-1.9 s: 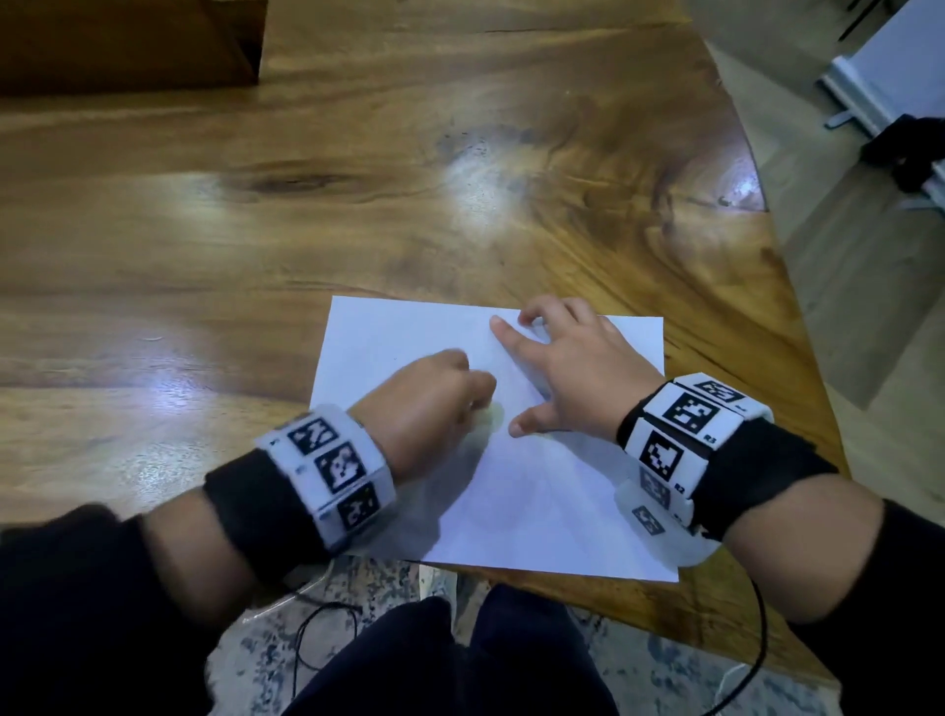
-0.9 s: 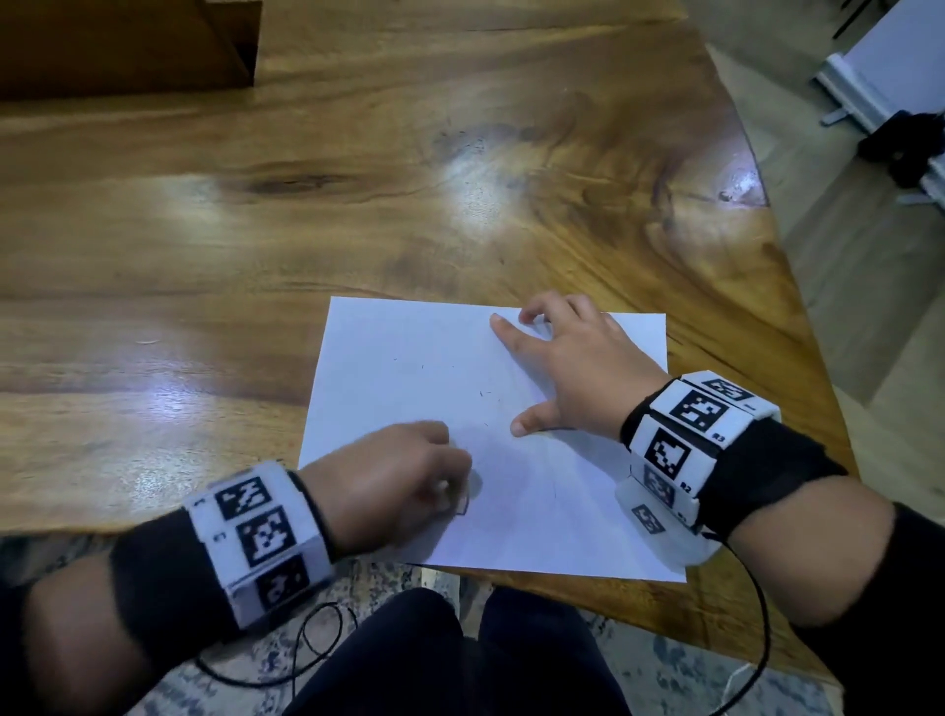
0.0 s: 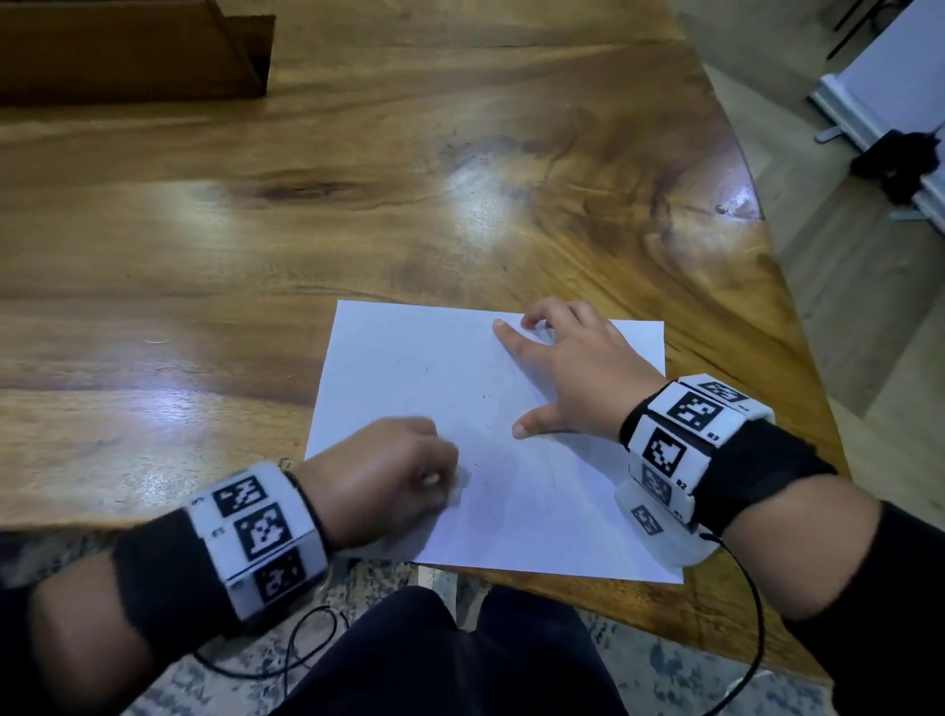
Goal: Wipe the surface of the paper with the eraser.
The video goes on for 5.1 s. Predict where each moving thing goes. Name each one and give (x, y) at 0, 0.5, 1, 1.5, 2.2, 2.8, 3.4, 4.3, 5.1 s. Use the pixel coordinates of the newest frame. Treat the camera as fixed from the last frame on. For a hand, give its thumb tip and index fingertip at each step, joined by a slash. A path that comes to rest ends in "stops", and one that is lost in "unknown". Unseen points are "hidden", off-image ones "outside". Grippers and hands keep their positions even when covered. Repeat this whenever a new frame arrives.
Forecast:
small white eraser: (452, 495) (482, 460) (467, 527) (484, 537) (482, 527) (484, 525) (462, 406) (487, 463) (493, 345)
left hand: (464, 487)/(443, 485) (480, 452)/(473, 459) (476, 534)/(453, 541) (495, 534)/(483, 539) (487, 526)/(478, 534) (497, 525)/(478, 533) (471, 397)/(461, 399) (485, 463)/(473, 472) (497, 341)/(493, 331)
right hand: (503, 427)/(490, 313) (503, 427)/(493, 313) (504, 428)/(494, 312) (504, 427)/(494, 313) (504, 426)/(494, 311) (512, 444)/(495, 313) (511, 445)/(494, 313) (510, 443)/(495, 311) (523, 433)/(510, 312)

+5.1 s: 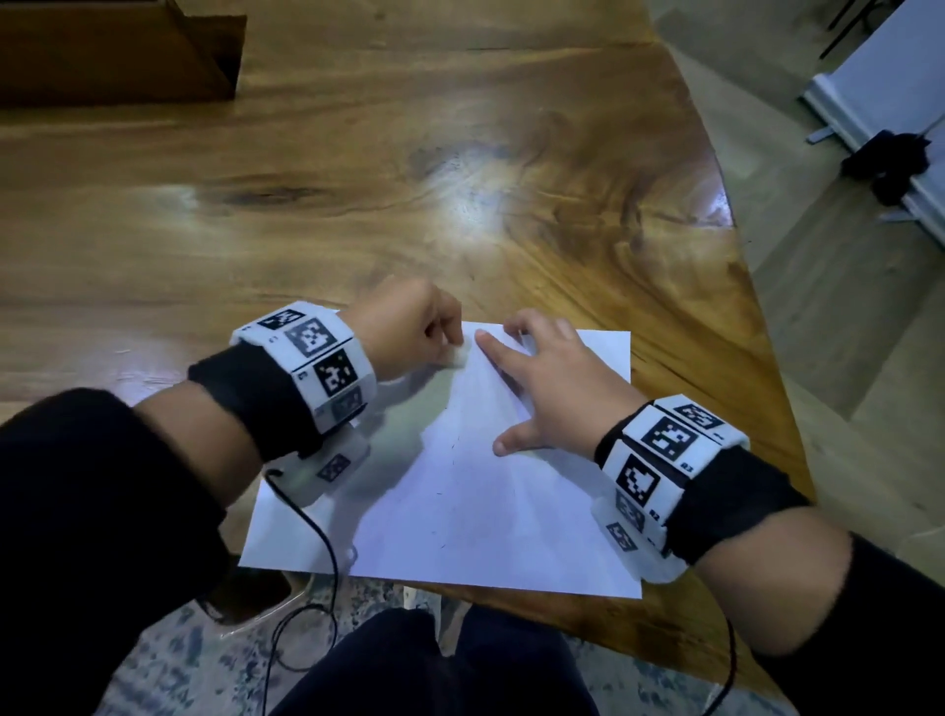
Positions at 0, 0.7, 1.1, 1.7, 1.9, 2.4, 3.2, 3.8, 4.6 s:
small white eraser: (456, 356) (455, 331) (459, 336) (474, 389) (477, 338) (457, 341) (474, 375) (470, 440) (479, 366)
left hand: (460, 351)/(456, 342) (456, 323)/(455, 318) (464, 330)/(460, 319) (472, 377)/(474, 376) (480, 331)/(479, 323) (466, 332)/(458, 321) (475, 370)/(478, 366) (468, 437)/(460, 442) (479, 365)/(485, 358)
right hand: (484, 444)/(475, 322) (484, 445)/(474, 320) (485, 447)/(477, 320) (487, 446)/(489, 316) (486, 447)/(488, 318) (486, 447)/(482, 317) (487, 446)/(483, 317) (484, 445)/(485, 318) (488, 450)/(493, 334)

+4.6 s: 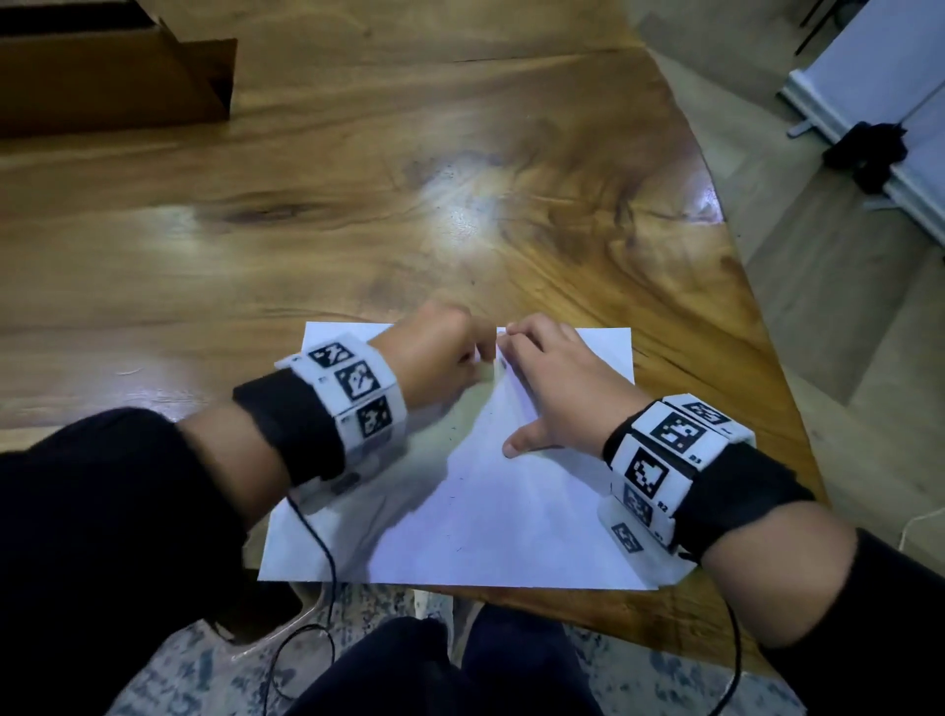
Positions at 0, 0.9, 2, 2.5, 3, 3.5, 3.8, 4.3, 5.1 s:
small white eraser: (484, 369) (460, 394) (477, 451) (485, 438) (476, 489) (473, 557) (479, 504) (417, 445) (457, 491)
white sheet of paper: (464, 447) (464, 447) (464, 447) (464, 447) (464, 447) (464, 447) (464, 447) (453, 439) (449, 435)
left hand: (485, 367)/(489, 361) (467, 387)/(468, 379) (476, 447)/(471, 455) (495, 432)/(493, 415) (493, 481)/(466, 489) (484, 554)/(456, 558) (487, 497)/(480, 490) (430, 441)/(429, 421) (461, 488)/(453, 487)
right hand: (497, 451)/(496, 337) (498, 448)/(489, 322) (496, 448)/(492, 324) (513, 506)/(500, 337) (513, 505)/(500, 338) (512, 505)/(501, 337) (511, 507)/(503, 338) (490, 498)/(502, 338) (488, 497)/(499, 341)

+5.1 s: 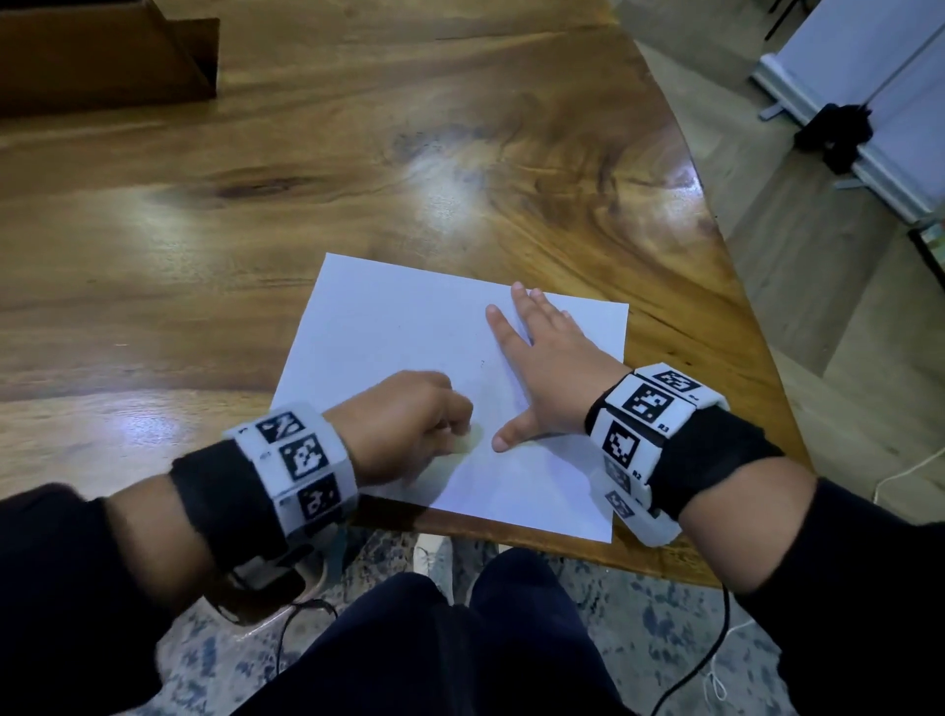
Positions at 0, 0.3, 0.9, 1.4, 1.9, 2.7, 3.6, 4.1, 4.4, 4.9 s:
small white eraser: (459, 441) (471, 437) (440, 481) (444, 425) (453, 481) (461, 428) (486, 362) (499, 341) (500, 368) (520, 315)
left hand: (462, 438)/(455, 438) (471, 429)/(470, 431) (417, 446)/(420, 427) (445, 414)/(443, 419) (431, 453)/(436, 429) (464, 425)/(467, 415) (487, 354)/(492, 350) (505, 341)/(503, 334) (503, 362)/(500, 359) (521, 310)/(514, 308)
right hand: (488, 447)/(493, 303) (488, 447)/(493, 303) (488, 447)/(493, 303) (489, 447)/(492, 303) (487, 447)/(492, 302) (522, 412)/(535, 291) (514, 416)/(528, 290) stops

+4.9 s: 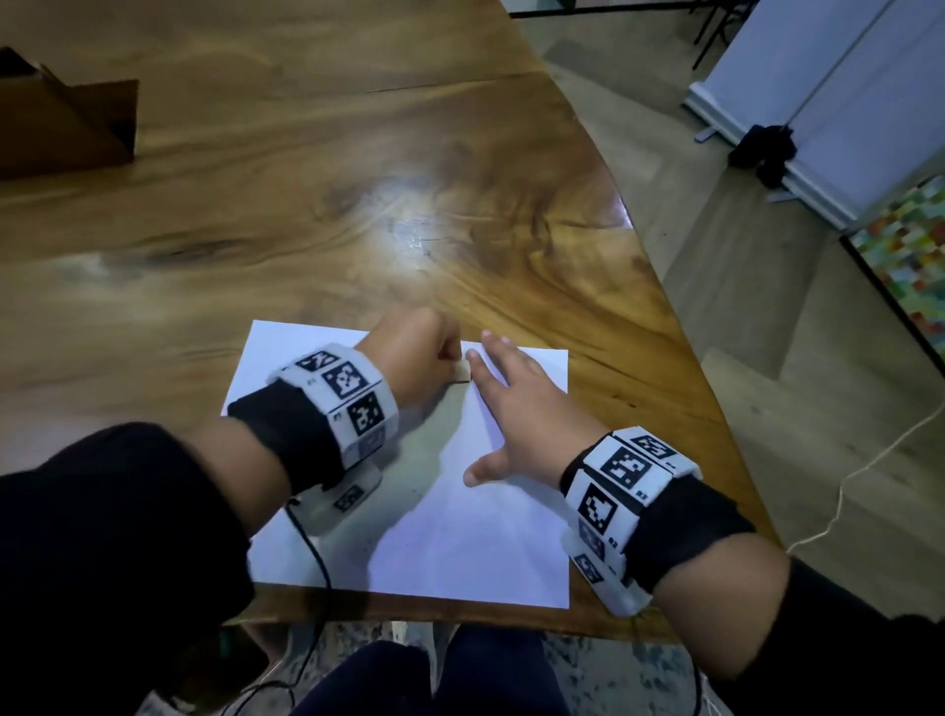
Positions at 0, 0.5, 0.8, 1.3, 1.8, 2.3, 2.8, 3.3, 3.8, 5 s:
small white eraser: (459, 371) (457, 362) (423, 463) (429, 495) (422, 508) (461, 397) (434, 474) (436, 519) (384, 478) (429, 526)
left hand: (459, 365)/(453, 363) (459, 359)/(454, 355) (420, 451)/(429, 444) (427, 495)/(415, 502) (424, 504)/(422, 506) (463, 395)/(463, 391) (436, 473)/(431, 475) (433, 509)/(432, 515) (381, 468)/(394, 478) (416, 520)/(412, 524)
right hand: (460, 478)/(467, 343) (459, 475)/(469, 341) (464, 482)/(469, 343) (474, 488)/(469, 347) (471, 486)/(469, 346) (482, 501)/(478, 353) (480, 502)/(474, 355) (481, 505)/(475, 356) (479, 495)/(472, 352) (471, 517)/(463, 356)

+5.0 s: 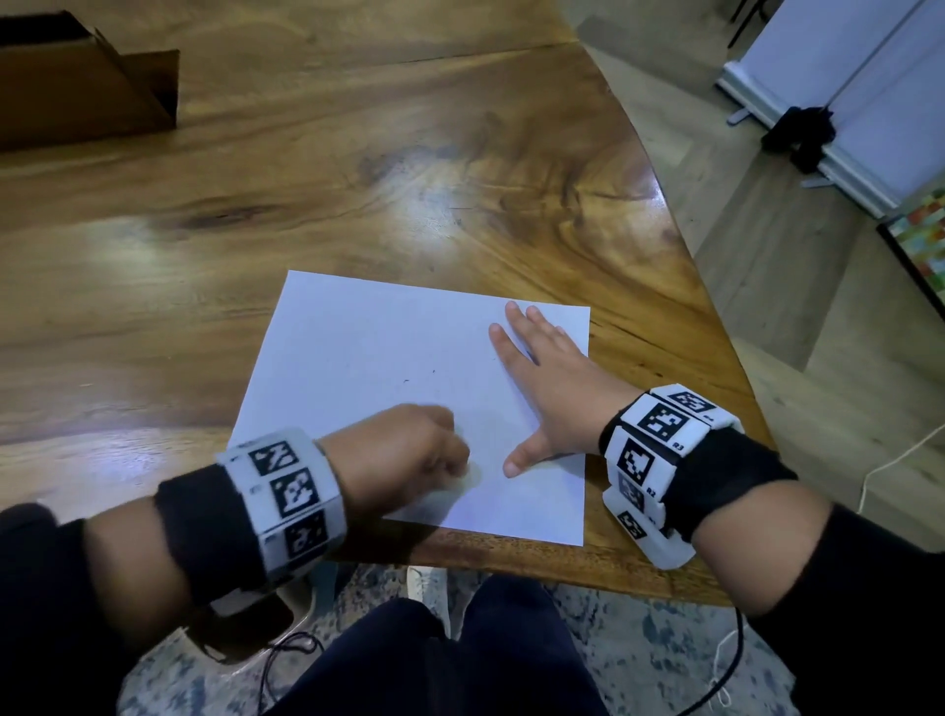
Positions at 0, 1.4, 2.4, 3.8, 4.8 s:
small white eraser: (456, 480) (441, 485) (453, 473) (517, 358) (505, 379)
left hand: (444, 474)/(440, 478) (443, 471)/(455, 470) (454, 481)/(444, 485) (517, 345)/(523, 342) (508, 367)/(506, 366)
right hand: (497, 473)/(491, 320) (497, 471)/(491, 319) (548, 452)/(556, 307) (529, 457)/(540, 315) (527, 460)/(542, 306)

